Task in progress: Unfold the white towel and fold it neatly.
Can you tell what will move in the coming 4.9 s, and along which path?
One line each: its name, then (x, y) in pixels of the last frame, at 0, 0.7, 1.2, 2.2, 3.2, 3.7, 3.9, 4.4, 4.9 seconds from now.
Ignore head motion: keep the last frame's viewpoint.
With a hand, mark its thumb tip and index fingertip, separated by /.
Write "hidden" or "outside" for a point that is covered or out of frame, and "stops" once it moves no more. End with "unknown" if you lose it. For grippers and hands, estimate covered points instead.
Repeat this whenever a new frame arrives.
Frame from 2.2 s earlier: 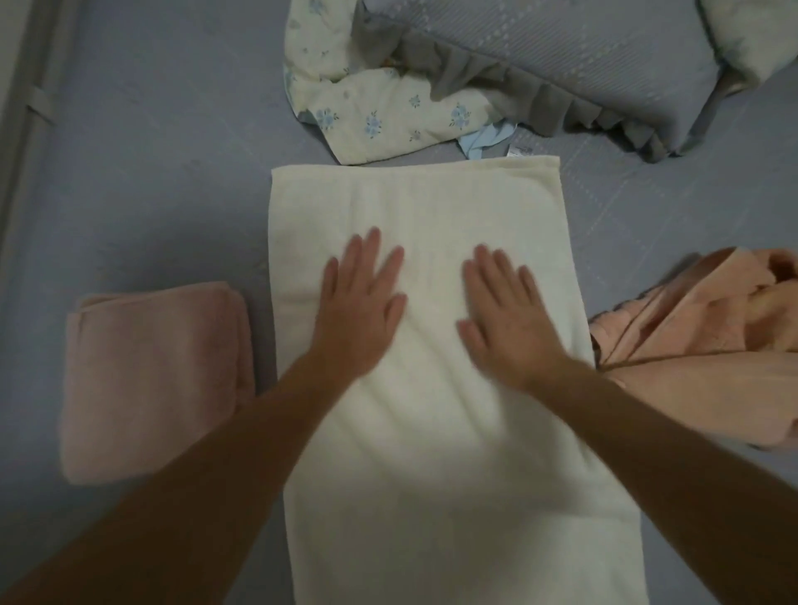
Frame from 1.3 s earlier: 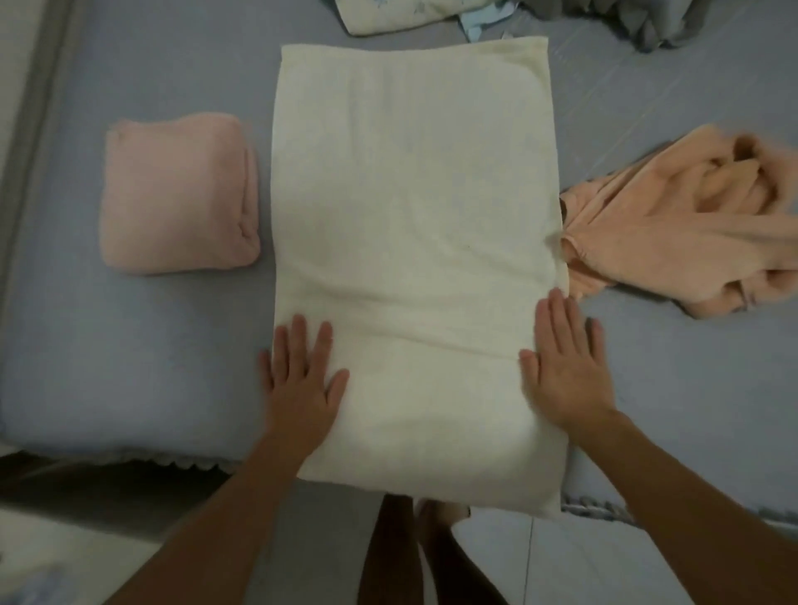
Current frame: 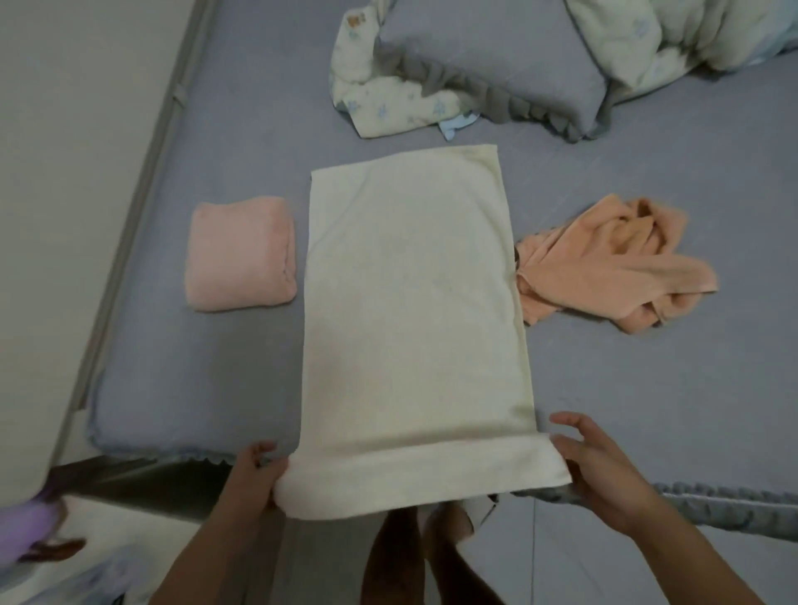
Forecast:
white towel: (414, 331) (412, 285) (402, 241) (406, 235) (408, 247) (408, 246) (414, 313) (419, 322) (417, 308)
left hand: (286, 457)/(284, 451) (337, 336)/(342, 305) (305, 170)/(306, 182) (355, 177)/(354, 146) (380, 305)/(375, 278) (311, 349)/(319, 337) (310, 420)/(321, 415) (300, 310)/(297, 302) (358, 285)/(365, 258)
right hand: (548, 438)/(544, 427) (496, 300)/(494, 280) (498, 155)/(497, 162) (470, 205)/(491, 173) (449, 323)/(451, 285) (509, 340)/(497, 322) (515, 397)/(503, 386) (518, 275)/(519, 270) (473, 291)/(473, 251)

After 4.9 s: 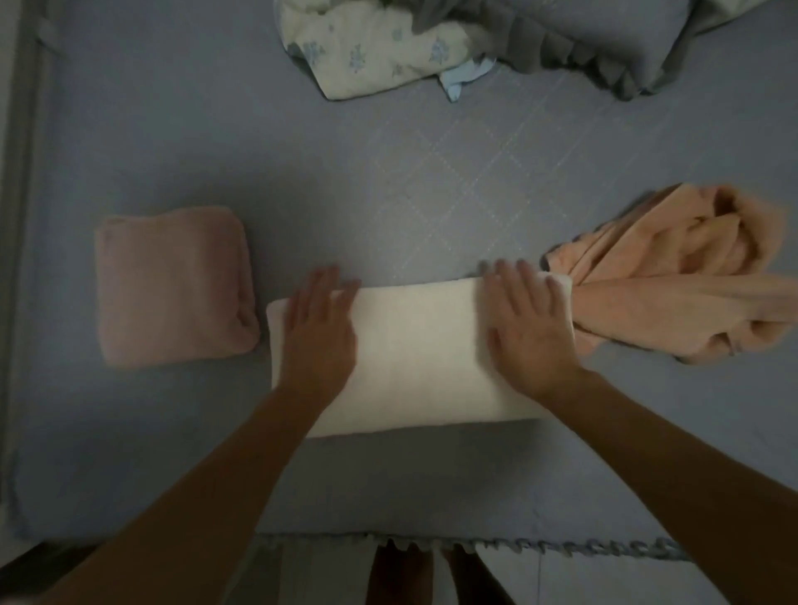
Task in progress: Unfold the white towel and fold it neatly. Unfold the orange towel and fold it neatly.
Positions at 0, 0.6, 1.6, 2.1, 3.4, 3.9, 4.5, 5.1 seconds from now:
white towel: (424, 355) (423, 354) (409, 365) (417, 406) (415, 358) (401, 362) (176, 269) (197, 267)
left hand: (342, 327)/(348, 286) (364, 353)/(347, 299) (391, 512)/(376, 491) (361, 493)/(355, 469) (358, 346)/(343, 362) (336, 361)/(346, 354) (96, 292)/(56, 258) (175, 294)/(152, 255)
right hand: (497, 328)/(496, 273) (521, 338)/(521, 296) (471, 469)/(466, 456) (497, 469)/(499, 452) (481, 336)/(471, 337) (442, 358)/(440, 344) (199, 285)/(245, 238) (186, 307)/(190, 252)

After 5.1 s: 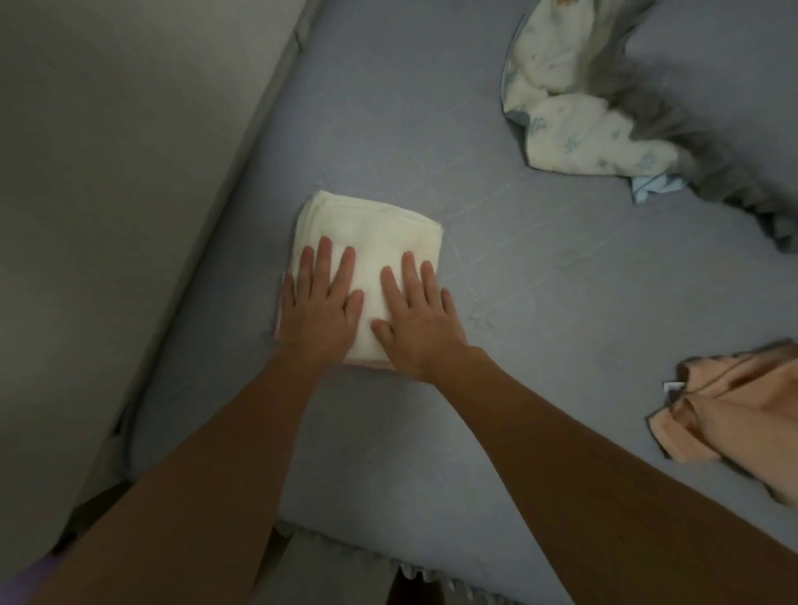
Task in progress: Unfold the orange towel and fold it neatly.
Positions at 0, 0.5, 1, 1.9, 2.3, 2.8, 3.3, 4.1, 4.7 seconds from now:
white towel: (368, 274) (349, 269) stops
orange towel: (736, 412) (736, 412) (743, 397) (681, 516) (692, 555) outside (594, 466) (599, 458) (588, 433)
left hand: (355, 296)/(343, 254) (468, 332)/(470, 275) (761, 429)/(750, 388) (797, 490)/(749, 497) (757, 538)/(733, 517) outside (580, 436)/(545, 414) (628, 472)/(616, 482) (549, 370)/(565, 365)
right hand: (375, 316)/(389, 266) (660, 469)/(685, 425) outside (791, 525)/(785, 522) outside/(761, 489) outside (746, 522)/(751, 539) (784, 395)/(752, 391) (720, 372)/(717, 380)

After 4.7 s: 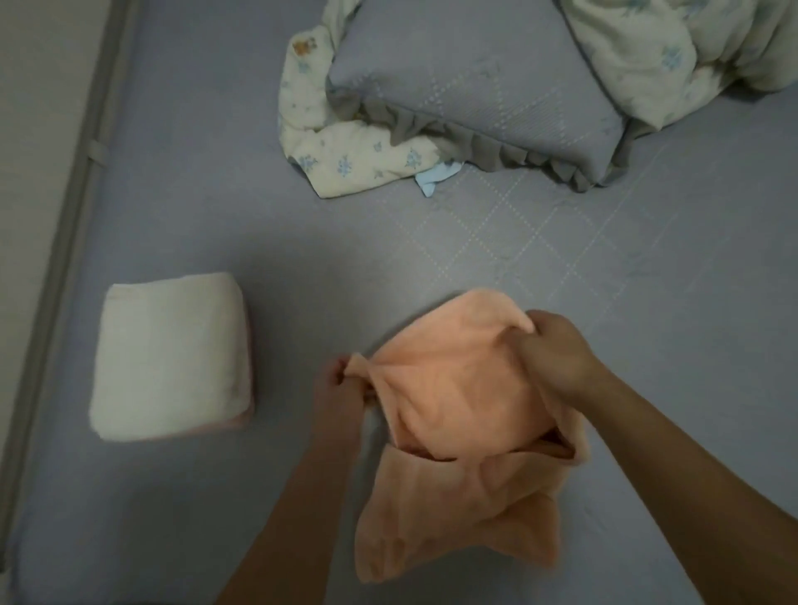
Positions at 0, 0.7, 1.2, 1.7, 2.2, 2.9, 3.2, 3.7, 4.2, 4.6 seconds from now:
orange towel: (461, 424) (457, 350) (495, 411) (508, 413) (506, 429) (459, 414) (451, 398) (447, 371) (455, 401) (464, 425)
left hand: (364, 382)/(373, 373) (404, 412)/(376, 428) unknown
right hand: (510, 334)/(506, 343) (500, 412)/(560, 386) (591, 458)/(589, 472) (648, 558)/(655, 553) (655, 595)/(665, 594) (540, 380)/(538, 386) (532, 302)/(533, 316) (542, 245)/(543, 250) (562, 488)/(567, 517) outside/(586, 592)

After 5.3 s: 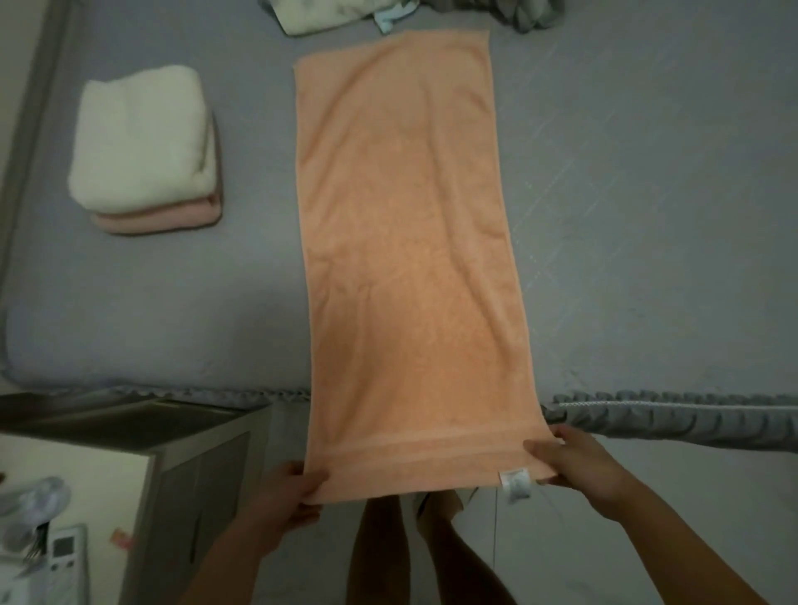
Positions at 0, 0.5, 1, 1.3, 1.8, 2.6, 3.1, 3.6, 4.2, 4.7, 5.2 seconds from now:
orange towel: (409, 268) (398, 183) (397, 146) (401, 157) (398, 140) (405, 239) (398, 251) (398, 241) (398, 209) (418, 227) (444, 240)
left hand: (328, 474)/(322, 481) (277, 275)/(298, 250) (293, 65)/(290, 84) (308, 63)/(308, 78) (298, 63)/(293, 72) (315, 332)/(317, 336) (278, 288)/(283, 283) (304, 228)/(295, 230) (338, 287)/(335, 285) (364, 302)/(366, 302) (360, 270)/(344, 257)
right hand: (527, 446)/(530, 441) (539, 229)/(511, 219) (484, 49)/(491, 74) (483, 74)/(488, 83) (486, 62)/(489, 70) (510, 331)/(506, 339) (526, 244)/(518, 234) (478, 214)/(506, 213) (479, 154)/(485, 157) (414, 311)/(416, 317) (502, 261)/(494, 274)

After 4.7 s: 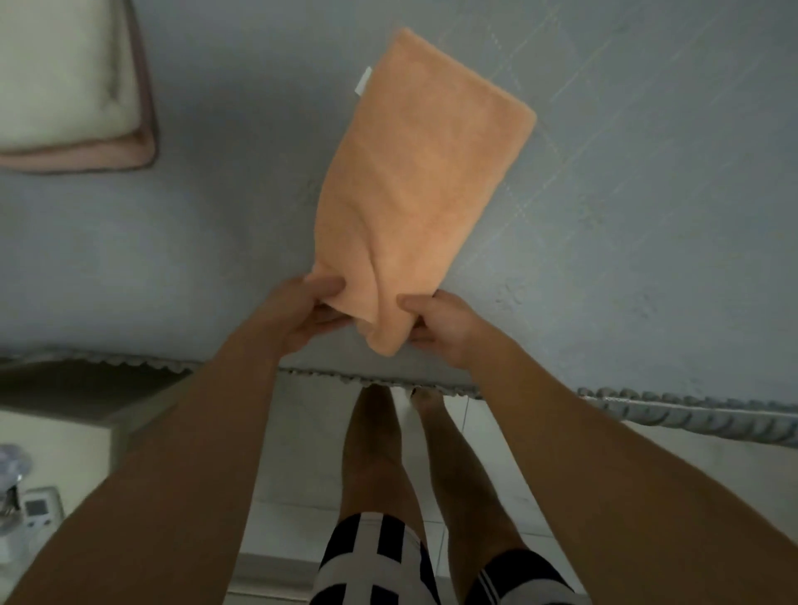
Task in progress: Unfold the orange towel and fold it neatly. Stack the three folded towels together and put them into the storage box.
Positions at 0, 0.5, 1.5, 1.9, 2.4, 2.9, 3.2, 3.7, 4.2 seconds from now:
white towel: (60, 72) (60, 72) (60, 72) (60, 72) (60, 72) (60, 72) (60, 72) (60, 72) (148, 234)
orange towel: (411, 193) (444, 246) (445, 205) (437, 227) (436, 241) (415, 288) (108, 76) (9, 22) (43, 100)
pink towel: (87, 155) (87, 155) (87, 155) (87, 155) (87, 155) (87, 155) (87, 155) (87, 155) (118, 236)
left hand: (342, 284)/(345, 279) (336, 280)/(316, 257) (371, 219)/(372, 241) (386, 215)/(370, 245) (381, 229)/(356, 227) (347, 284)/(362, 269) outside outside/(8, 84) outside/(55, 150)
right hand: (399, 301)/(401, 302) (511, 280)/(499, 291) (508, 206)/(515, 221) (504, 204)/(501, 216) (501, 229)/(505, 234) (473, 250)/(463, 257) (160, 13)/(190, 42) (50, 22)/(91, 55) (82, 87)/(111, 114)

